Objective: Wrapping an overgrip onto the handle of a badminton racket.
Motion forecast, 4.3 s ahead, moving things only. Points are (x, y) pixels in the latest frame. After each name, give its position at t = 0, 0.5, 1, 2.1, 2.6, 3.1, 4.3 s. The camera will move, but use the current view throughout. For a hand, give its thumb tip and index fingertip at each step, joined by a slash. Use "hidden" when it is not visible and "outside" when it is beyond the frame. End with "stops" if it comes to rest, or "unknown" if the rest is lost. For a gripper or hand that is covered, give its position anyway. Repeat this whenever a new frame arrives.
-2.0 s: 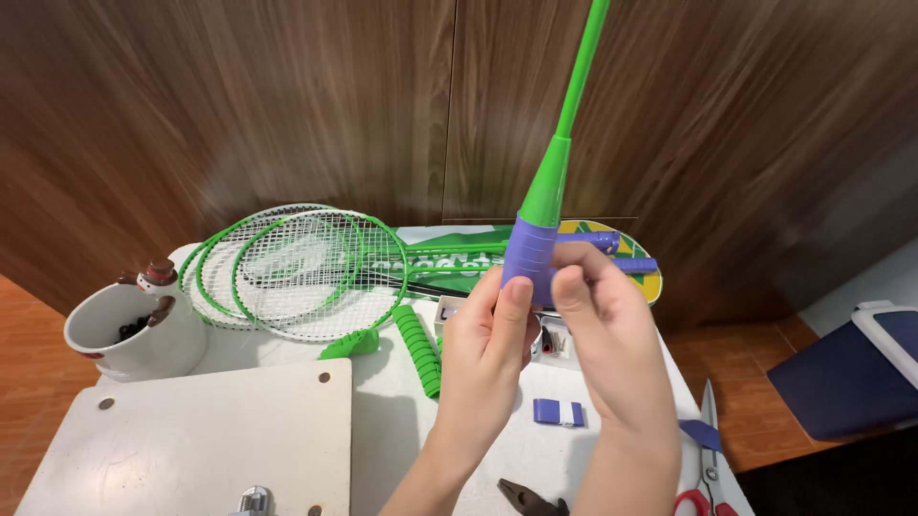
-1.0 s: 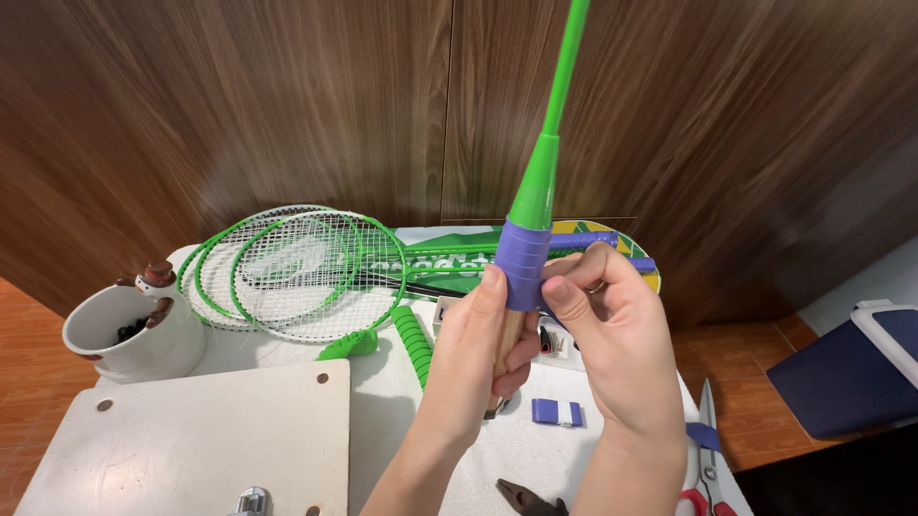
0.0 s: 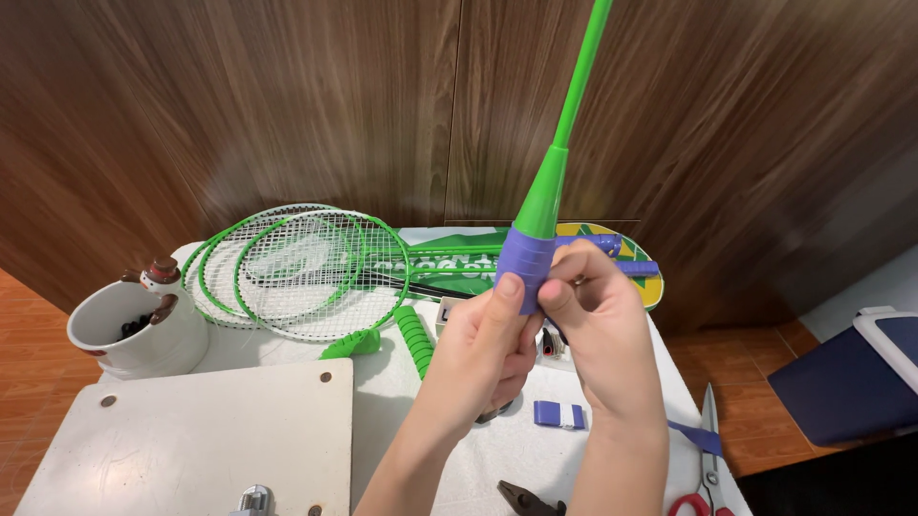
green badminton racket: (539, 216) (598, 255) (595, 226) (557, 226) (611, 272) (611, 223) (526, 193)
purple overgrip strip: (528, 280) (563, 327) (560, 282) (531, 294) (563, 344) (558, 283) (525, 278)
left hand: (506, 278)/(522, 344) (519, 303)/(606, 369) (538, 294)/(561, 333) (494, 284)/(510, 365) (519, 305)/(557, 390) (529, 297)/(551, 307) (487, 264)/(523, 311)
right hand: (553, 285)/(551, 287) (570, 333)/(534, 307) (535, 307)/(544, 262) (554, 301)/(566, 303) (595, 367)/(521, 295) (546, 316)/(560, 244) (540, 278)/(564, 290)

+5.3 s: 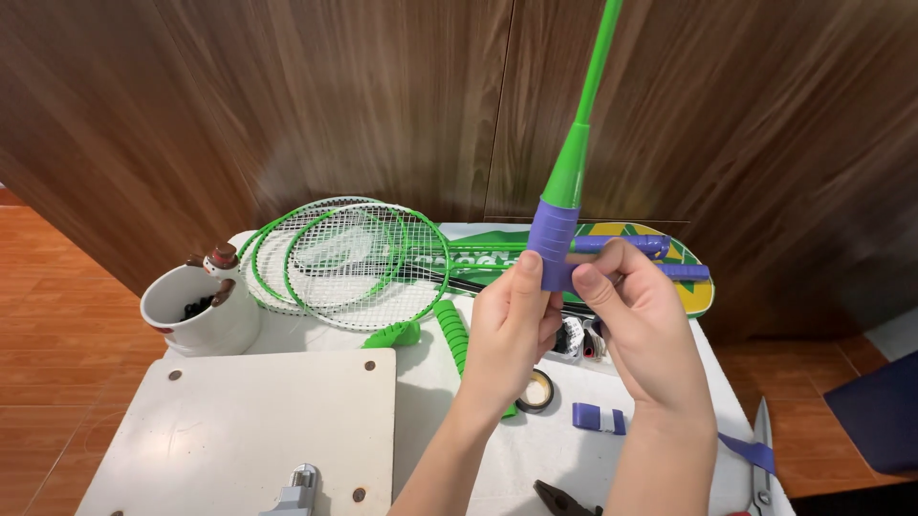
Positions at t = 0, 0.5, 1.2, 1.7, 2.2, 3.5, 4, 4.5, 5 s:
green badminton racket: (564, 189) (577, 198) (615, 210) (628, 208) (597, 191) (605, 201) (605, 193) (588, 188) (616, 206)
purple overgrip strip: (556, 269) (562, 276) (584, 281) (596, 276) (578, 263) (580, 282) (580, 267) (570, 276) (582, 292)
left hand: (525, 257)/(552, 304) (527, 255)/(561, 321) (546, 262)/(571, 326) (560, 274)/(604, 310) (546, 261)/(568, 313) (537, 275)/(593, 321) (549, 266)/(581, 315) (541, 256)/(561, 318) (539, 262)/(565, 351)
right hand: (588, 269)/(596, 285) (588, 276)/(598, 288) (583, 300)/(571, 251) (588, 306)/(603, 259) (580, 277)/(586, 280) (601, 306)/(552, 268) (567, 289)/(574, 256) (588, 283)/(605, 295) (586, 297)/(602, 295)

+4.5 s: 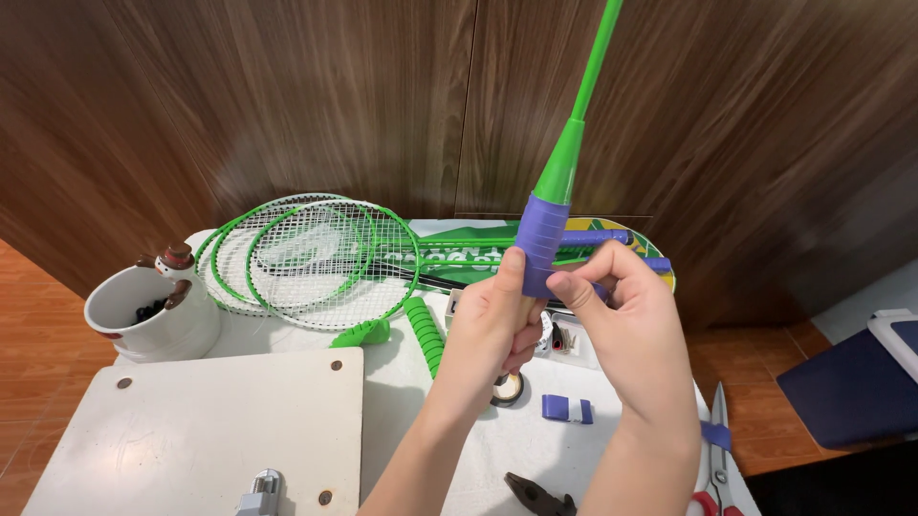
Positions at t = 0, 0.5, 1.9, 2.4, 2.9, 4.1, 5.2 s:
green badminton racket: (555, 183) (582, 201) (539, 172) (537, 171) (569, 186) (556, 176) (559, 193)
purple overgrip strip: (539, 272) (551, 287) (536, 282) (537, 279) (551, 285) (542, 286) (539, 282)
left hand: (510, 252)/(531, 314) (508, 259)/(535, 347) (488, 252)/(514, 312) (505, 253)/(531, 312) (525, 271)/(522, 342) (508, 257)/(535, 300) (500, 264)/(546, 324)
right hand: (557, 279)/(574, 290) (555, 292)/(571, 290) (568, 285)/(565, 288) (566, 273)/(566, 282) (561, 296)/(552, 251) (545, 312)/(575, 315) (537, 299)/(529, 260)

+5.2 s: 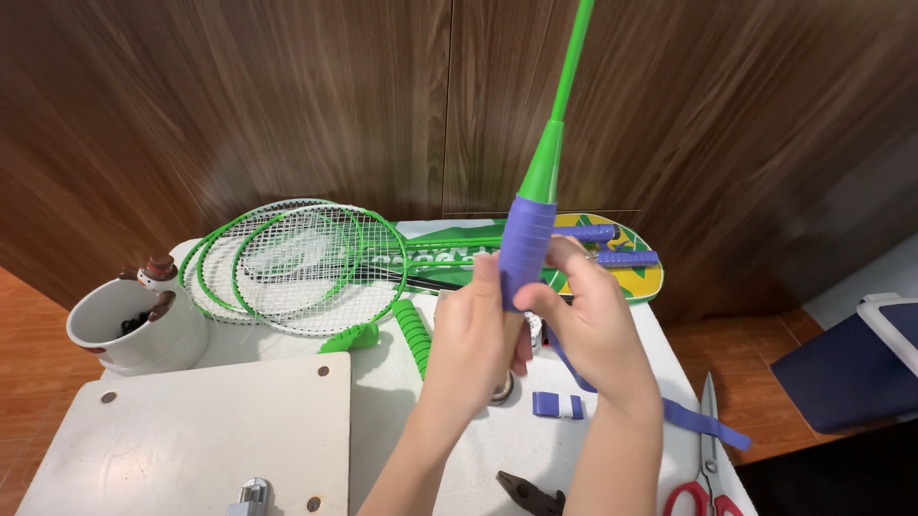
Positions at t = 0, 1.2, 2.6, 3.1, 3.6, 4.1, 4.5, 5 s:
green badminton racket: (539, 185) (540, 168) (563, 162) (528, 155) (516, 153) (541, 163) (572, 193) (576, 179)
purple overgrip strip: (522, 275) (526, 292) (537, 269) (528, 285) (523, 284) (528, 285) (532, 305) (530, 279)
left hand: (481, 259)/(531, 318) (490, 263)/(541, 287) (505, 271)/(541, 260) (483, 261)/(508, 258) (472, 256)/(509, 256) (485, 280)/(489, 194) (452, 295)/(552, 354) (479, 263)/(534, 275)
right hand: (519, 293)/(512, 254) (551, 302)/(567, 311) (539, 290)/(554, 259) (563, 281)/(578, 307) (557, 276)/(568, 298) (548, 281)/(564, 290) (515, 325)/(533, 198) (521, 310)/(523, 246)

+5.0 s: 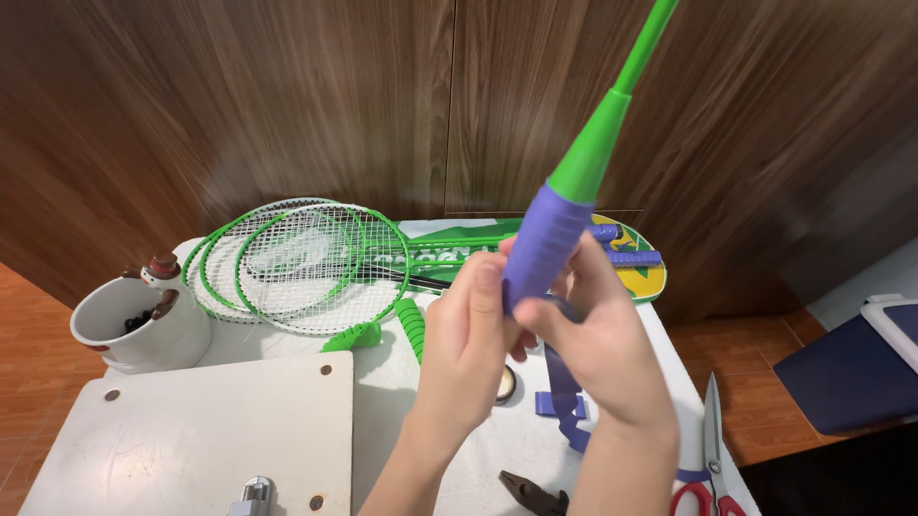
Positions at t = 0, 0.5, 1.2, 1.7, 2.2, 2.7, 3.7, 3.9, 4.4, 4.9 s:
green badminton racket: (579, 178) (585, 165) (516, 147) (523, 149) (582, 177) (597, 164) (544, 134) (527, 128) (541, 133) (587, 152)
purple overgrip strip: (534, 278) (539, 277) (517, 279) (523, 280) (548, 302) (557, 291) (532, 277) (525, 279) (527, 283) (537, 291)
left hand: (482, 262)/(537, 274) (507, 268)/(554, 265) (476, 248)/(519, 254) (488, 258)/(518, 199) (491, 279)/(588, 334) (538, 301)/(578, 310) (505, 261)/(548, 265) (501, 255)/(498, 187) (477, 264)/(531, 216) (472, 267)/(580, 264)
right hand: (525, 309)/(526, 245) (531, 304)/(542, 252) (552, 269)/(569, 288) (551, 272)/(558, 285) (575, 312)/(537, 197) (582, 313)/(532, 258) (561, 287)/(548, 218) (549, 284)/(545, 281) (566, 277)/(571, 289) (551, 286)/(543, 226)

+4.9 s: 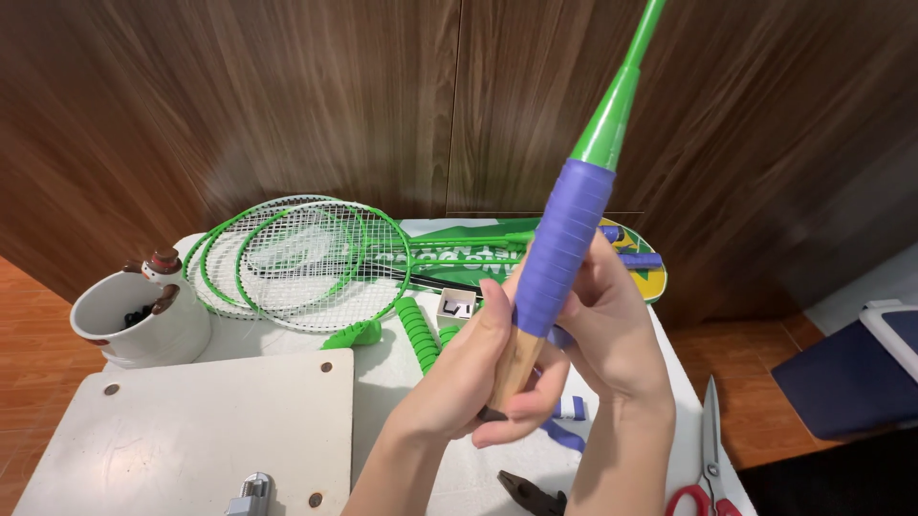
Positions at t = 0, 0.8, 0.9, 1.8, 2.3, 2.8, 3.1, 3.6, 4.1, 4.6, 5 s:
green badminton racket: (594, 156) (595, 147) (603, 145) (554, 130) (584, 149) (639, 165) (643, 164) (553, 133) (544, 127) (571, 129) (607, 156)
purple overgrip strip: (541, 294) (545, 275) (547, 270) (529, 278) (541, 292) (557, 295) (554, 281) (540, 263) (526, 280) (527, 277) (542, 296)
left hand: (478, 269)/(586, 267) (524, 280)/(533, 278) (529, 282)/(537, 269) (490, 252)/(533, 211) (490, 259)/(568, 275) (486, 276)/(578, 297) (503, 279)/(557, 308) (516, 266)/(552, 275) (504, 260)/(541, 242) (484, 281)/(545, 217) (510, 318)/(572, 294)
right hand: (555, 289)/(548, 229) (562, 293)/(571, 229) (561, 294)/(574, 228) (551, 288)/(574, 298) (569, 304)/(555, 274) (584, 330)/(538, 263) (549, 317)/(561, 228) (538, 298)/(535, 231) (549, 288)/(538, 281) (564, 283)/(571, 294) (550, 311)/(540, 233)

